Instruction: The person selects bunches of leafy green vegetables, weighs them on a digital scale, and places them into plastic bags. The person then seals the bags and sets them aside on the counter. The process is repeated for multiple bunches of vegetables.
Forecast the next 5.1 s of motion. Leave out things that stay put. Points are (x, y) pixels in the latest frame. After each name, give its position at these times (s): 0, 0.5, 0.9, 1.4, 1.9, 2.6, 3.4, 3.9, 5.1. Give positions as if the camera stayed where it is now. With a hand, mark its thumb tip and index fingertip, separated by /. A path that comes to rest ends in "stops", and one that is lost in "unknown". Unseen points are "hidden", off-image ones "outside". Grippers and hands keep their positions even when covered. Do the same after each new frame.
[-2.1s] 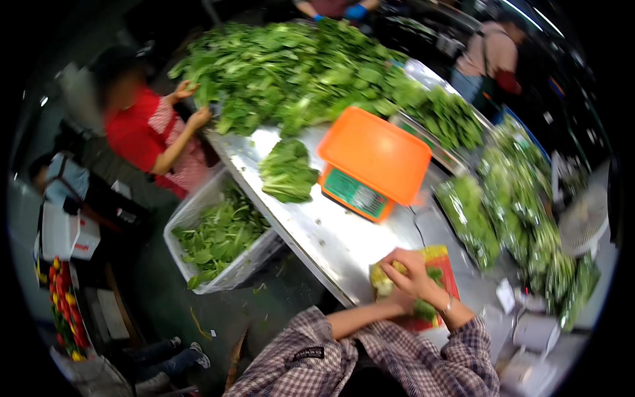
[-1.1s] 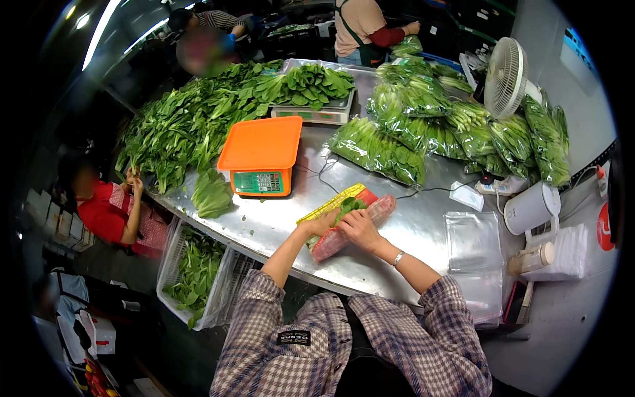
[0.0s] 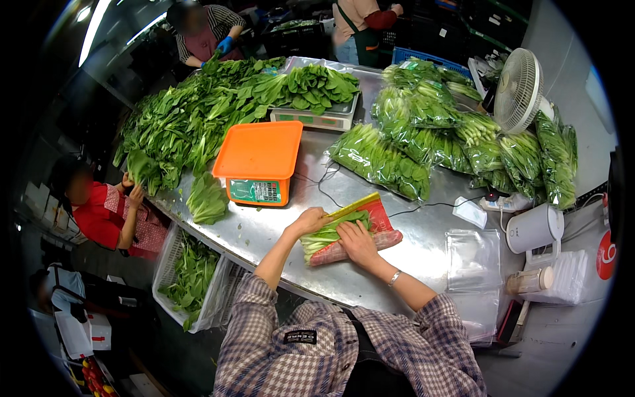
bunch of leafy greens: (335, 232) (357, 234) (354, 233) (353, 243) (466, 311) (464, 366) (473, 328) (454, 319) (406, 231)
red and yellow plastic sheet: (357, 236) (367, 238) (356, 249) (353, 251) (457, 321) (463, 368) (459, 349) (443, 340) (398, 271)
clear plastic bag: hidden hidden hidden hidden hidden (470, 302) (481, 306) (468, 281) (419, 208)
left hand: (332, 223)/(328, 221) (332, 255)/(330, 230) (314, 246)/(292, 232) (352, 248)/(333, 230) (445, 323)/(458, 293) (456, 321)/(461, 314) (468, 301)/(471, 299) (457, 302)/(469, 297) (388, 233)/(387, 216)
right hand: (341, 243)/(340, 229) (331, 260)/(327, 235) (325, 247)/(330, 212) (345, 219)/(354, 198) (469, 314)/(487, 294) (476, 364)/(487, 358) (451, 343)/(484, 325) (440, 322)/(473, 298) (388, 253)/(422, 221)

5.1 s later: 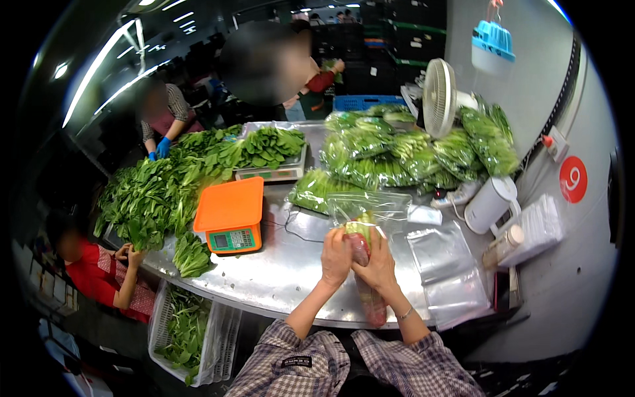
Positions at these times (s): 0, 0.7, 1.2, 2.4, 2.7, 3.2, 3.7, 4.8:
bunch of leafy greens: (362, 238) (368, 259) (358, 258) (366, 264) (354, 259) (353, 249) (358, 247) (352, 239)
red and yellow plastic sheet: (367, 275) (368, 288) (363, 287) (365, 290) (357, 284) (356, 276) (364, 270) (356, 241)
clear plastic bag: (367, 216) (356, 237) (350, 248) (362, 254) (360, 265) (353, 266) (354, 262) (348, 250)
left hand: (348, 244)/(342, 228) (357, 277)/(358, 265) (334, 287)/(339, 293) (341, 288)/(340, 285) (360, 309)/(356, 306) (353, 302)/(344, 288) (377, 283)/(376, 278) (356, 267)/(323, 231)
right hand: (354, 261)/(374, 227) (358, 268)/(371, 238) (350, 272)/(363, 243) (357, 272)/(375, 245) (348, 266)/(363, 238) (344, 254)/(354, 229) (348, 244)/(354, 229) (366, 260)/(363, 238)

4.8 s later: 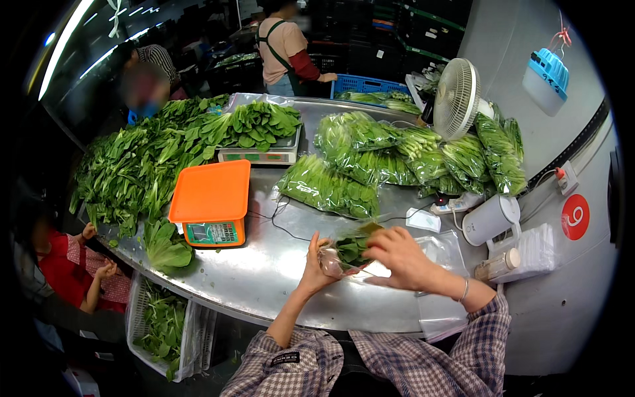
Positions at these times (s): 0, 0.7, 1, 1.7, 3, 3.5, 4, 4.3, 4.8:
bunch of leafy greens: (351, 249) (362, 247) (362, 262) (359, 264) (345, 274) (345, 273) (321, 230) (321, 251) (323, 252)
red and yellow plastic sheet: (355, 252) (365, 246) (369, 261) (445, 229) (436, 258) stops
clear plastic bag: (343, 257) (351, 259) (357, 266) (366, 263) (349, 265) (347, 272) (323, 232) (325, 271) (324, 269)
left hand: (350, 276)/(316, 234) (348, 267)/(345, 246) (352, 276)/(351, 245) (337, 268)/(333, 249) (304, 259)/(307, 257) (305, 262)/(310, 261) (271, 255)/(282, 252) (289, 301)/(295, 304) (296, 322)/(297, 326)
right hand: (369, 279)/(368, 255) (368, 271)/(370, 269) (373, 271)/(378, 268) (452, 272)/(452, 265) (402, 255)/(398, 256) (415, 242)/(408, 248) (390, 230)/(378, 240) (368, 281)/(364, 297) (325, 326)/(328, 320)

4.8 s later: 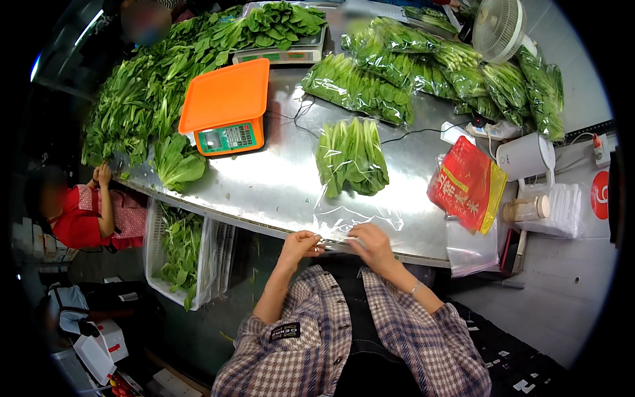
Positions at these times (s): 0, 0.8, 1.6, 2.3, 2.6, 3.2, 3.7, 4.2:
bunch of leafy greens: (352, 157) (352, 158) (352, 158) (352, 157) (353, 190) (355, 189) (352, 188) (348, 185)
clear plastic bag: (353, 177) (355, 181) (353, 178) (353, 175) (353, 192) (355, 191) (352, 188) (348, 185)
left hand: (318, 236)/(319, 241) (324, 243)/(323, 247) (306, 226)/(309, 212) (322, 200)/(327, 199) (306, 204)/(312, 210) (324, 186)/(328, 186) (316, 163)/(319, 174) (318, 166)/(316, 175)
right hand: (351, 242)/(354, 236) (393, 298)/(399, 296) (407, 293)/(413, 297) (388, 216)/(387, 210) (396, 211)/(394, 215) (396, 172)/(381, 165) (377, 156)/(370, 162) (370, 157)/(374, 170)

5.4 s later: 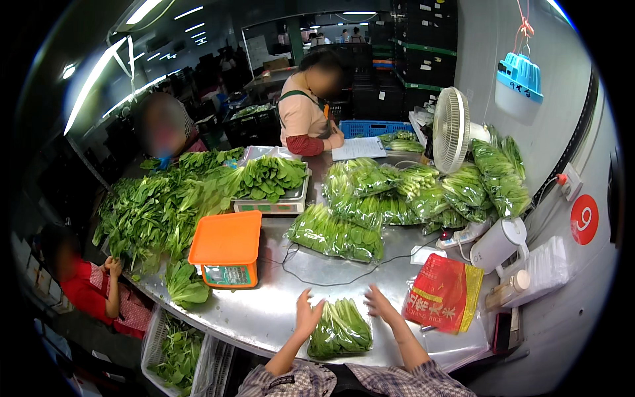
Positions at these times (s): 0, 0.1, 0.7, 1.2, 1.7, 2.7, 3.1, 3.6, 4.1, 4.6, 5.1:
bunch of leafy greens: (340, 330) (340, 329) (338, 221) (331, 224) stops
red and yellow plastic sheet: (443, 294) (443, 294) (443, 294) (448, 292) (382, 299) stops
clear plastic bag: (340, 330) (340, 329) (338, 221) (331, 224) stops
bunch of leafy greens: (187, 285) (187, 285) (187, 285) (187, 285) (187, 285) (174, 278) (176, 259) (224, 226) (206, 228) stops
left hand: (322, 302)/(307, 289) (316, 319)/(303, 308) (347, 243)/(339, 227) (342, 258)/(327, 238) (192, 307)/(177, 308) (186, 302)/(174, 289) (199, 287)/(196, 279) (233, 238)/(212, 230) (208, 231)/(197, 228) (243, 170)/(243, 174) (271, 170)/(267, 167)
right hand: (370, 287)/(371, 287) (365, 314)/(383, 295) (349, 237)/(357, 220) (417, 294)/(430, 276) (314, 325)/(316, 312) (178, 293)/(185, 284) (181, 278)/(186, 270) (240, 224)/(261, 239) (260, 241)/(270, 240) (274, 153)/(291, 157) (272, 176)/(284, 164)

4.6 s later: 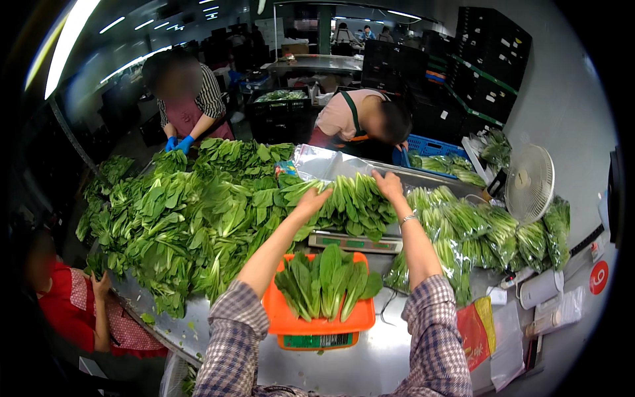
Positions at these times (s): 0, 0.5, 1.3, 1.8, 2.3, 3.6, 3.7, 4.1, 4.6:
bunch of leafy greens: (352, 198) (357, 204) (299, 277) (269, 346) (256, 311) (250, 288) (266, 283) (273, 273) (286, 275)
small sprig of leafy greens: hidden hidden hidden hidden (287, 304) (359, 267) (373, 274) (390, 303) (340, 266)
left hand: (332, 190)/(319, 191) (352, 189)/(342, 182) (319, 293)/(299, 234) (286, 388)/(305, 364) (252, 348)/(248, 329) (265, 302)/(268, 290) (282, 294)/(267, 283) (284, 284)/(254, 274) (286, 281)/(273, 273)
right hand: (371, 172)/(384, 179) (360, 199)/(374, 185) (297, 314)/(329, 257) (298, 357)/(276, 357) (266, 351)/(264, 328) (348, 298)/(352, 277) (362, 304)/(367, 284) (379, 328)/(385, 311) (338, 288)/(349, 270)

